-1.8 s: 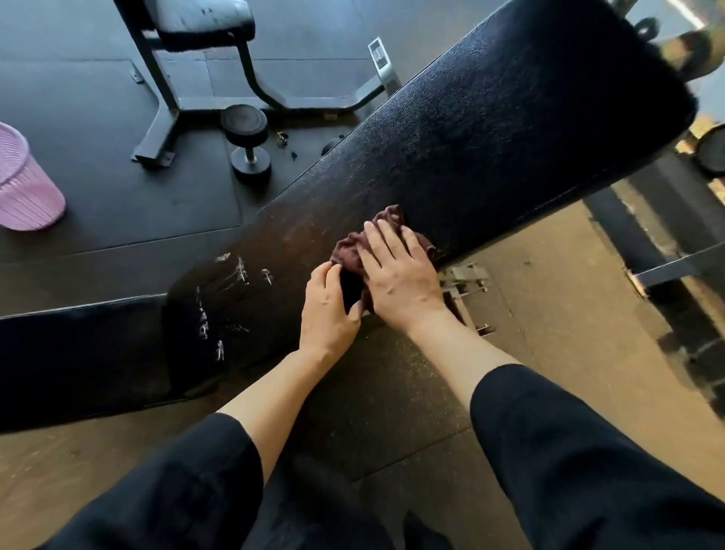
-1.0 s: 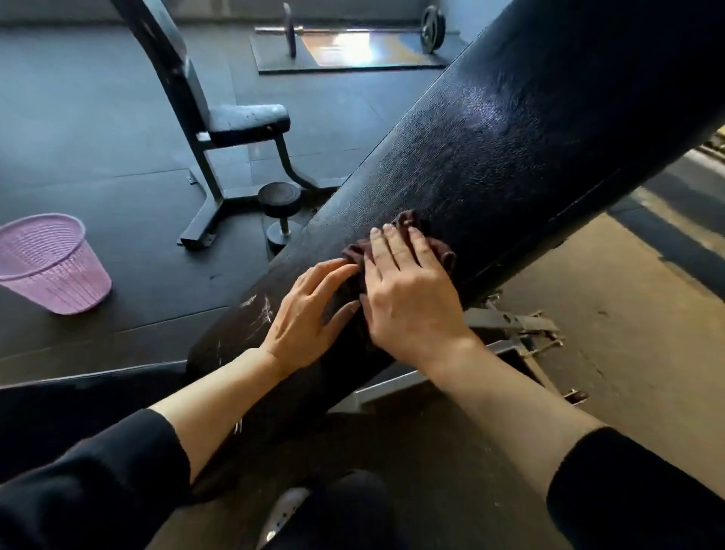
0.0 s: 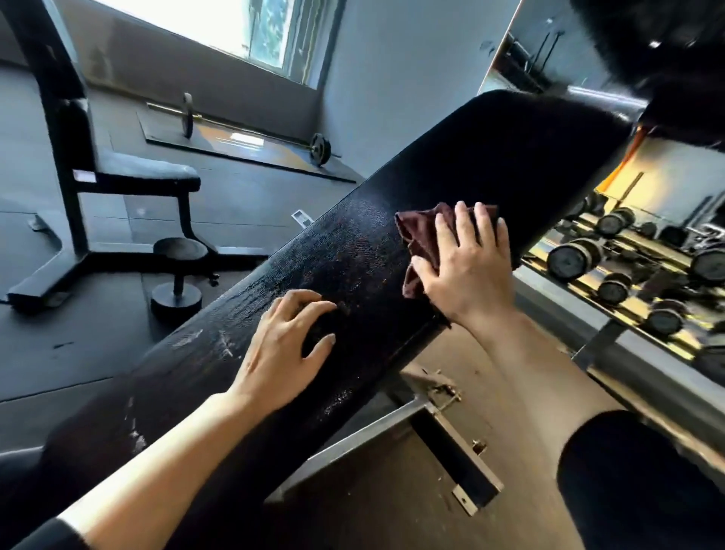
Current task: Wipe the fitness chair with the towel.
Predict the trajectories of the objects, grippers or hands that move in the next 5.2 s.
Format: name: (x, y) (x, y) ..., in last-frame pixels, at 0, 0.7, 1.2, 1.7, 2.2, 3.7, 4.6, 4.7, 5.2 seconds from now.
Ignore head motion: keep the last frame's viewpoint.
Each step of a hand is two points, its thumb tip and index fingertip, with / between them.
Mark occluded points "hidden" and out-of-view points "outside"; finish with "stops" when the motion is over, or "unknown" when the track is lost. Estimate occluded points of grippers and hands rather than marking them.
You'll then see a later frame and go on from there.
maroon towel: (436, 240) (300, 277) (279, 263) (247, 283) (283, 269) (416, 302) (414, 331) (409, 320) (434, 300)
left hand: (334, 334)/(334, 307) (282, 319)/(271, 294) (248, 317)/(237, 296) (216, 340)/(205, 321) (222, 372)/(212, 345) (319, 425)/(325, 381) (436, 383)/(405, 317) (432, 351)/(404, 296) (420, 336)/(441, 302)
right hand: (417, 255)/(444, 214) (280, 300)/(286, 255) (263, 275)/(268, 238) (221, 297)/(233, 263) (268, 285)/(283, 248) (415, 325)/(423, 289) (425, 362)/(432, 300) (426, 370)/(425, 300) (450, 371)/(469, 305)

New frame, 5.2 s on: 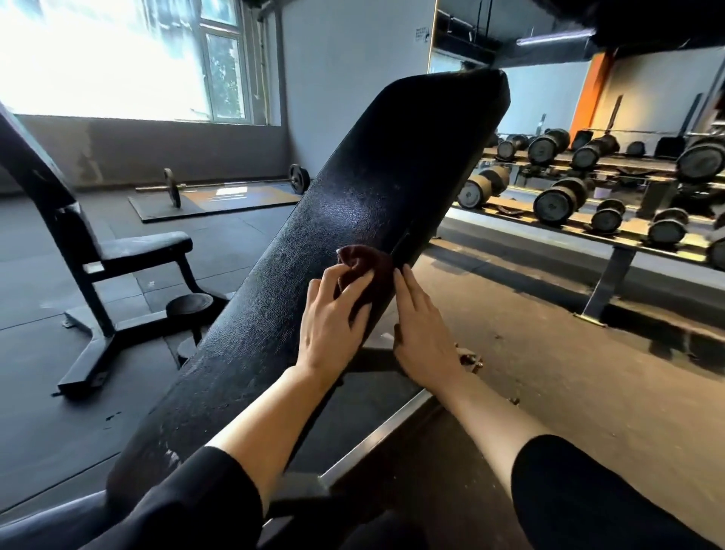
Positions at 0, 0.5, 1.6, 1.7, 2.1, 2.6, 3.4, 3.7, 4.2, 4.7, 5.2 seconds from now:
maroon towel: (365, 272) (369, 272) (256, 434) (267, 402) (204, 451) (217, 395) (212, 355) (222, 362) (215, 345) (197, 338) (185, 366)
left hand: (364, 305)/(370, 272) (378, 292)/(376, 266) (263, 459)/(260, 428) (277, 430)/(274, 399) (202, 475)/(202, 446) (216, 414)/(217, 386) (216, 375)/(216, 347) (233, 394)/(235, 362) (216, 373)/(218, 343) (198, 360)/(200, 335) (195, 390)/(197, 361)
right hand: (402, 327)/(398, 268) (398, 331)/(400, 277) (336, 411)/(318, 367) (334, 412)/(313, 366) (314, 403)/(298, 367) (280, 387)/(280, 354) (240, 370)/(235, 337) (238, 373)/(237, 339) (241, 373)/(247, 343) (247, 375)/(261, 348) (244, 374)/(260, 347)

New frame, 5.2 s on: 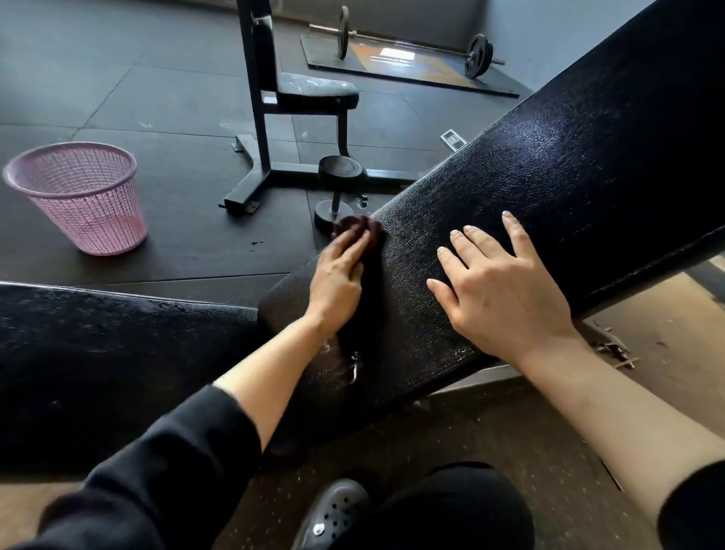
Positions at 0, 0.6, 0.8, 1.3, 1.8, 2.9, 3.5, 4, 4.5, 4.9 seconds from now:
maroon towel: (359, 234) (367, 257) (382, 277) (382, 333) (353, 351) (278, 356) (338, 321) (320, 295) (294, 275) (300, 269)
left hand: (361, 263)/(370, 233) (361, 287)/(371, 254) (380, 316)/(393, 276) (375, 378)/(391, 336) (345, 384)/(353, 343) (280, 386)/(283, 342) (335, 368)/(350, 321) (309, 332)/(323, 290) (290, 306)/(302, 268) (285, 307)/(305, 266)
right hand: (437, 275)/(456, 250) (442, 270)/(458, 246) (439, 306)/(437, 280) (438, 335)/(437, 295) (433, 355)/(425, 315) (405, 364)/(395, 323) (384, 340)/(385, 305) (362, 351)/(369, 308) (364, 351)/(375, 315) (365, 350)/(374, 313)

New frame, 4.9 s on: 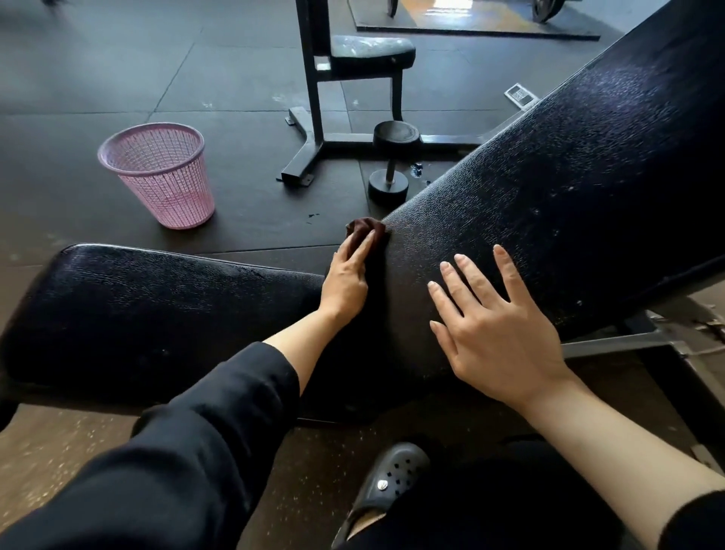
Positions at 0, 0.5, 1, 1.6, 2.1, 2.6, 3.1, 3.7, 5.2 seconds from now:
maroon towel: (367, 235) (355, 298) (366, 333) (411, 344) (420, 353) (432, 350) (345, 354) (337, 287) (389, 388)
left hand: (353, 272)/(372, 231) (348, 342)/(362, 295) (360, 368)/(368, 326) (416, 384)/(419, 338) (409, 358)/(413, 278) (439, 382)/(425, 334) (364, 367)/(355, 335) (354, 295)/(351, 267) (381, 424)/(408, 408)
right hand: (444, 313)/(452, 276) (443, 308)/(453, 276) (459, 359)/(452, 320) (522, 364)/(508, 317) (459, 361)/(455, 278) (510, 371)/(491, 330) (522, 348)/(508, 303) (514, 344)/(494, 298) (465, 373)/(449, 332)

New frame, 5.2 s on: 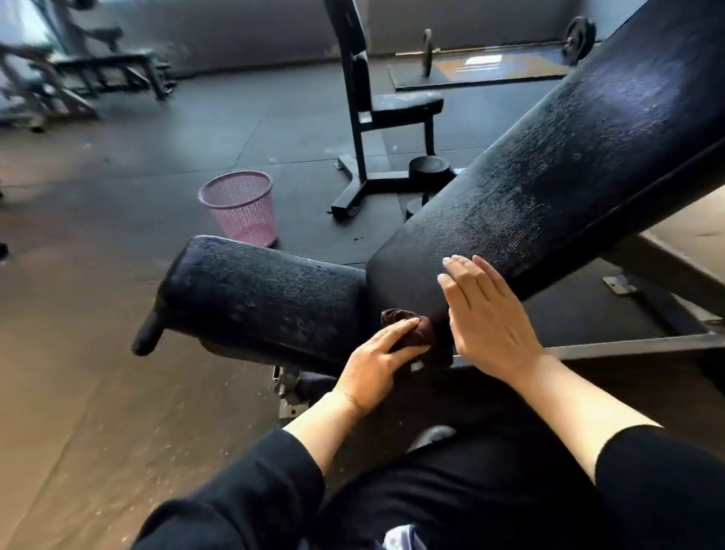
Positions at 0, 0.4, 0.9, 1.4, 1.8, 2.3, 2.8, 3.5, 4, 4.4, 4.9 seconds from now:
maroon towel: (409, 330) (286, 300) (282, 315) (341, 258) outside hidden outside outside outside outside outside
left hand: (403, 356)/(425, 347) (290, 337)/(294, 305) (296, 345)/(311, 316) (345, 270)/(333, 249) outside unknown
right hand: (460, 301)/(448, 273) (387, 341)/(376, 321) (344, 329)/(329, 305) (382, 267)/(375, 248) outside unknown

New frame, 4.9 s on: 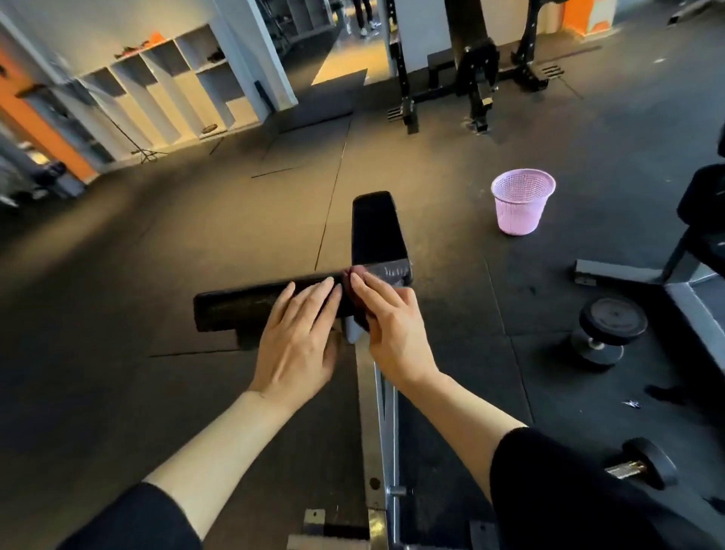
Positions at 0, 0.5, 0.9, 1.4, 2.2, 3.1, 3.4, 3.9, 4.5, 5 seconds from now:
maroon towel: (358, 293) (356, 290) (360, 297) (361, 284) (362, 287) (366, 287) (367, 289) (369, 261) (356, 267) (365, 270)
left hand: (326, 333)/(333, 288) (360, 351)/(341, 297) (371, 343)/(346, 292) (369, 326)/(345, 272) (359, 351)/(342, 293) (370, 356)/(345, 293) (369, 356)/(346, 295) (368, 358)/(344, 298) (370, 358)/(345, 295) (380, 358)/(351, 302)
right hand: (369, 313)/(354, 272) (370, 334)/(355, 280) (367, 339)/(356, 288) (368, 316)/(359, 270) (367, 324)/(357, 275) (372, 326)/(360, 282) (371, 329)/(359, 284) (376, 272)/(362, 255) (357, 282)/(352, 264) (369, 277)/(356, 261)

